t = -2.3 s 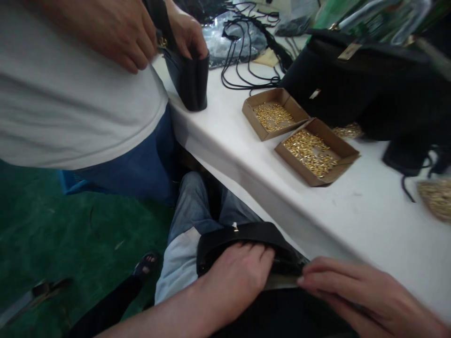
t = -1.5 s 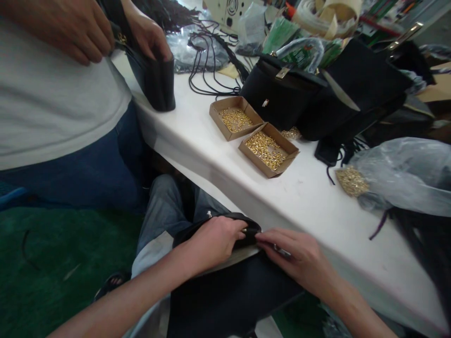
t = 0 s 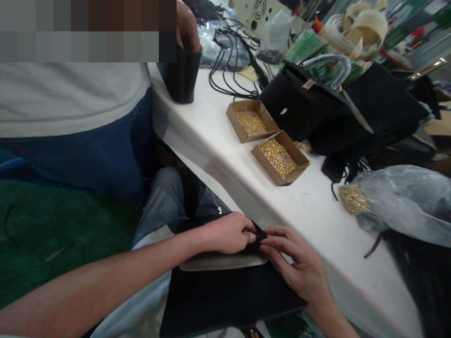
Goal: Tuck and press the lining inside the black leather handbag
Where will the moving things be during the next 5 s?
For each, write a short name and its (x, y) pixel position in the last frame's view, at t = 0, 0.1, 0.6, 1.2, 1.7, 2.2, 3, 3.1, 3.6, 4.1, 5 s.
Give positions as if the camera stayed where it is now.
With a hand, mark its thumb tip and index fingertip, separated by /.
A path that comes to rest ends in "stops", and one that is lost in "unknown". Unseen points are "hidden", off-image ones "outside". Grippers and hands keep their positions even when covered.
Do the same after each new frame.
black leather handbag with flap and gold clasp: (229, 277) (228, 277) (227, 275) (224, 275) (219, 271) (218, 268) (224, 264) (224, 264) (223, 264) (219, 263) (212, 259)
left hand: (255, 239)/(263, 245) (255, 239)/(263, 244) (255, 240)/(259, 246) (250, 244)/(258, 248) (247, 243)/(253, 242) (254, 244)/(258, 240) (245, 244)/(253, 240) (246, 248)/(254, 242) (243, 256)/(246, 245) (241, 244)/(243, 240) (227, 233)/(234, 244)
right hand: (268, 242)/(262, 246) (267, 241)/(262, 245) (267, 241)/(263, 245) (264, 244)/(264, 244) (262, 247)/(262, 251) (265, 244)/(263, 246) (262, 240)/(253, 235) (261, 241)/(252, 237) (255, 245)/(247, 243) (260, 244)/(245, 242) (254, 242)/(240, 236)

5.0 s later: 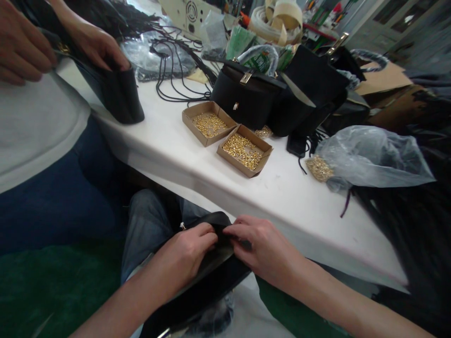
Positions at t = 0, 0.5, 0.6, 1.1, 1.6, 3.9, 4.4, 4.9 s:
black leather handbag with flap and gold clasp: (197, 276) (196, 277) (197, 277) (198, 271) (195, 288) (197, 272) (182, 251) (171, 244)
left hand: (208, 243)/(218, 251) (220, 246)/(221, 250) (221, 246)/(221, 250) (218, 237)/(224, 238) (221, 257)/(228, 269) (184, 320)/(188, 303) unknown
right hand: (236, 242)/(221, 242) (236, 237)/(218, 237) (235, 235)/(219, 237) (235, 227)/(232, 227) (236, 242)/(228, 234) (232, 273)/(235, 278) (195, 269)/(194, 263) (204, 247)/(200, 259)

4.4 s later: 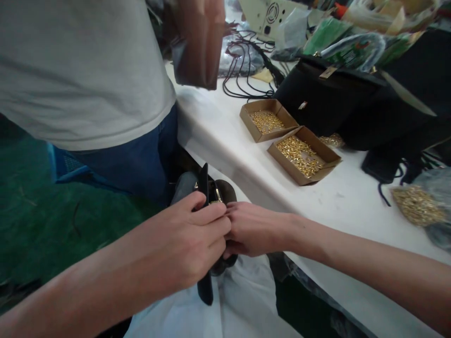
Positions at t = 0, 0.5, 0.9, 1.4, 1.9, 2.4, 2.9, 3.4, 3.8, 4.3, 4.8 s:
black leather handbag with flap and gold clasp: (215, 230) (208, 219) (202, 217) (184, 275) (173, 267) (185, 265) (180, 267) (182, 264) (183, 268) stops
right hand: (223, 252)/(223, 245) (234, 237)/(228, 246) (227, 242)/(220, 247) (191, 307)/(181, 301) (162, 308)/(160, 288) (194, 302)/(178, 283) (174, 299)/(180, 296) (179, 302)/(180, 307) (172, 302)/(178, 301) (164, 299)/(176, 297) (168, 294)/(165, 302)

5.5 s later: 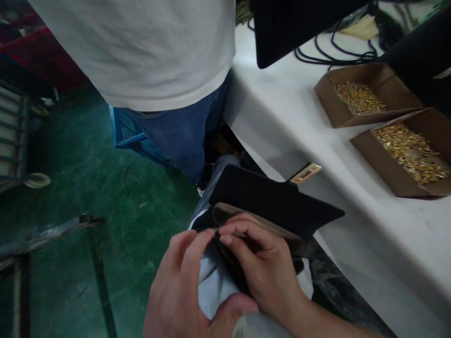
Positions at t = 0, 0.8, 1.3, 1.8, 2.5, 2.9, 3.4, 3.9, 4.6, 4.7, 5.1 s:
black leather handbag with flap and gold clasp: (262, 230) (292, 235) (302, 246) (278, 251) (244, 260) (236, 256) (242, 263) (242, 264) (237, 258) stops
left hand: (230, 272)/(206, 228) (263, 224)/(250, 185) (259, 217)/(259, 195) (240, 192)/(254, 183) (248, 198)/(258, 195) (247, 197)/(250, 199) (245, 224)/(246, 224) (253, 225)/(253, 233) (254, 222)/(256, 220) (253, 221)/(255, 220) (251, 224)/(252, 228)
right hand: (225, 232)/(222, 236) (261, 200)/(248, 203) (263, 200)/(257, 207) (268, 210)/(259, 211) (256, 222)/(252, 224) (258, 219)/(258, 222) (263, 226)/(259, 227) (267, 228)/(260, 231) (267, 223)/(264, 224) (267, 224)/(262, 224) (267, 228)/(262, 228)

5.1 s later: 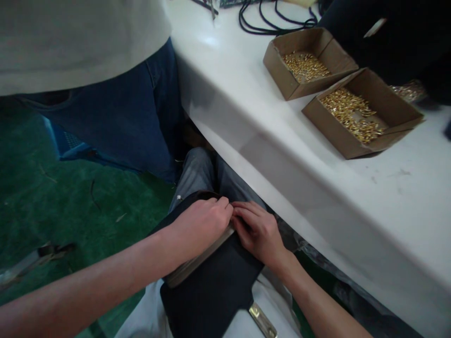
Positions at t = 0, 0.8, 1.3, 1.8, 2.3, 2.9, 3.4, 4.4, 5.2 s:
black leather handbag with flap and gold clasp: (206, 258) (203, 257) (205, 259) (207, 261) (217, 272) (219, 271) (217, 278) (222, 254) (216, 260)
left hand: (220, 215)/(223, 218) (216, 209)/(218, 218) (213, 214)/(218, 218) (217, 206)/(218, 212) (231, 219)/(234, 225) (236, 216)/(238, 221) (234, 215)/(240, 220) (230, 222)/(241, 225) (223, 214)/(229, 218)
right hand: (235, 216)/(229, 217) (229, 214)/(226, 204) (231, 211)/(221, 215) (233, 207)/(226, 216) (250, 217)/(229, 204) (249, 217)/(241, 219) (248, 231)/(244, 225) (262, 230)/(245, 229) (248, 213)/(238, 215)

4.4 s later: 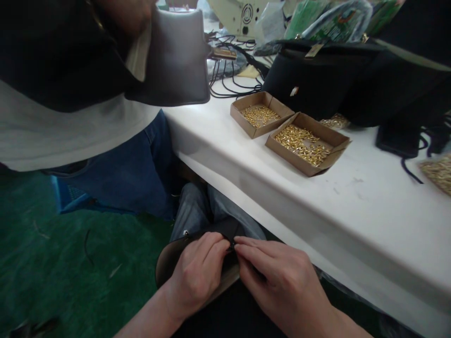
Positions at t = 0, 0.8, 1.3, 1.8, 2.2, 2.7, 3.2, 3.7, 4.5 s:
black leather handbag with flap and gold clasp: (215, 284) (211, 293) (210, 303) (210, 304) (212, 297) (211, 288) (217, 290) (224, 289) (222, 303)
left hand: (221, 250)/(231, 251) (213, 244)/(219, 247) (213, 239)/(219, 245) (213, 244)/(220, 252) (217, 247)/(226, 249) (217, 249)/(226, 242) (220, 252)/(228, 247) (225, 254)/(232, 250) (222, 259)/(230, 257)
right hand: (246, 252)/(232, 254) (235, 239)/(227, 242) (236, 240)/(226, 241) (237, 251)/(224, 249) (240, 265)/(227, 258) (237, 267)/(224, 260) (235, 265)/(230, 251) (241, 256)/(229, 254) (234, 258)/(235, 266)

